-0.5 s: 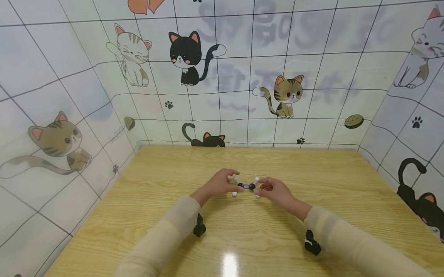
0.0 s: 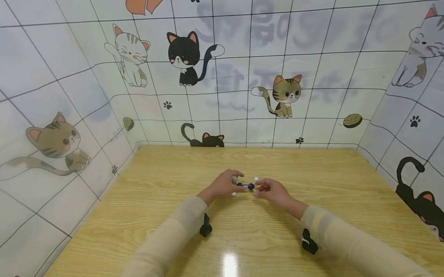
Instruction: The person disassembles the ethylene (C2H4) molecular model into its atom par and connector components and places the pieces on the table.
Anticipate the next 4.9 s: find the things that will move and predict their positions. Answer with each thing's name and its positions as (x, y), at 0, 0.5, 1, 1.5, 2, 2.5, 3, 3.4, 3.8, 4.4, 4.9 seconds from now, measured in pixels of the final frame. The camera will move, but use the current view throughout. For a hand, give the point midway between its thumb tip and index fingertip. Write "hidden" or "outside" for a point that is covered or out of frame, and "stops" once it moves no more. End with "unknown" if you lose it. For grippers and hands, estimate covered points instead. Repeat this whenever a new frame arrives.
white hydrogen atom ball: (257, 195) (257, 194) (258, 193) (259, 192) (259, 190) (258, 188) (257, 186) stops
white hydrogen atom ball: (256, 179) (256, 179) (255, 179) (253, 179) (250, 178) (248, 177) (246, 175) stops

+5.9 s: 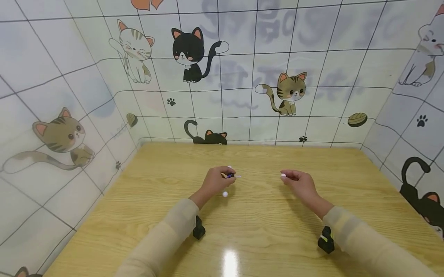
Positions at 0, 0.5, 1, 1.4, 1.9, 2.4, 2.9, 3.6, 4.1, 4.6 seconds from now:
black and white ball-and-stick molecule model: (230, 176) (227, 178) (228, 180) (229, 181) (229, 182) (230, 182) (231, 183) (233, 183) (232, 184) (235, 186)
white hydrogen atom ball: (283, 176) (294, 170) (304, 168) (307, 170) (307, 172) (307, 172) (307, 172) hidden hidden (308, 172)
white hydrogen atom ball: (230, 167) (228, 168) (229, 170) (229, 172) (229, 173) (230, 173) (231, 173) (233, 174) stops
short grey connector stick: (238, 176) (237, 177) (236, 181) (238, 181) (238, 182) (238, 183) (239, 182) (241, 183) (241, 182) (243, 186)
left hand: (239, 177) (238, 178) (238, 181) (239, 182) (238, 182) (239, 182) (240, 183) (240, 183) (240, 184) (242, 187)
right hand: (285, 175) (297, 169) (306, 167) (309, 170) (309, 172) (309, 172) (310, 171) (301, 169) (289, 173) (271, 183)

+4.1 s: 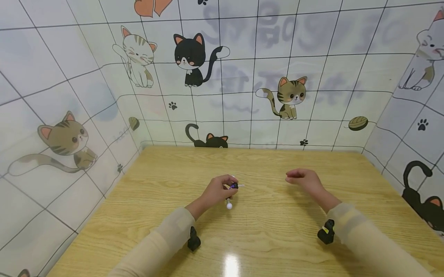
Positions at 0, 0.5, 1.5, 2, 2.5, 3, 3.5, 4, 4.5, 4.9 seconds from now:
black and white ball-and-stick molecule model: (233, 187) (235, 189) (242, 191) (243, 191) (243, 190) (243, 190) (244, 188) (245, 189) (233, 185) (233, 189)
white hydrogen atom ball: (233, 177) (236, 178) (241, 180) (242, 180) (242, 179) (243, 180) (243, 178) (244, 179) (232, 175) (233, 178)
short grey connector stick: (241, 185) (244, 189) (250, 191) (250, 191) (250, 190) (251, 191) (252, 189) (252, 189) (269, 184) (267, 180)
left hand: (241, 187) (243, 190) (249, 191) (250, 192) (250, 190) (251, 191) (252, 189) (252, 190) (240, 185) (241, 189)
right hand: (289, 176) (272, 186) (255, 192) (254, 193) (254, 192) (255, 192) (256, 190) (257, 191) (275, 183) (272, 180)

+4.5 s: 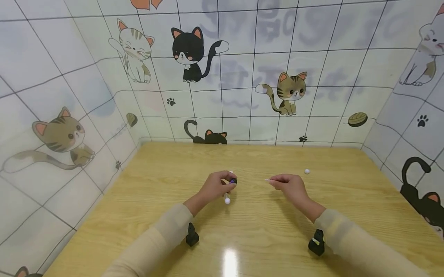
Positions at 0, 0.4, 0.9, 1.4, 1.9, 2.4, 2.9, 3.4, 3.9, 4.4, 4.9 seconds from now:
black and white ball-and-stick molecule model: (232, 182) (232, 186) (233, 188) stops
white hydrogen atom ball: (231, 172) (232, 175) (235, 178) (238, 181) (238, 182) (241, 184) (243, 185) (244, 187) (245, 187) stops
short grey connector stick: (268, 181) (267, 177) (257, 170) (252, 168) stops
left hand: (240, 182) (240, 186) (242, 189) (245, 192) stops
right hand: (274, 180) (271, 177) (261, 169) (255, 167) (253, 168) (253, 170) (254, 170) (254, 168) (254, 168) (252, 177) (251, 186)

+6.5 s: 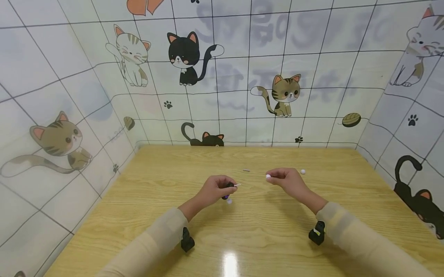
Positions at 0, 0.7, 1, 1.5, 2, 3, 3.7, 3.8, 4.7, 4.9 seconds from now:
white hydrogen atom ball: (268, 177) (302, 168) (308, 169) (311, 173) (311, 173) hidden (311, 174) stops
short grey connector stick: (237, 185) (238, 186) (239, 186) (239, 188) (240, 188) (242, 189) (244, 190) stops
right hand: (270, 177) (303, 167) (310, 168) (312, 172) (312, 173) (301, 172) (269, 184) (265, 185) (249, 191) (249, 191)

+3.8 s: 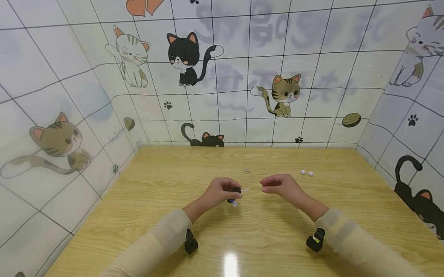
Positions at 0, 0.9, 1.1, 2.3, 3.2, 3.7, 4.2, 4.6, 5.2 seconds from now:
short grey connector stick: (245, 190) (246, 191) (246, 191) (256, 174) (247, 174) stops
right hand: (265, 186) (249, 191) (249, 192) (259, 174) (251, 173) stops

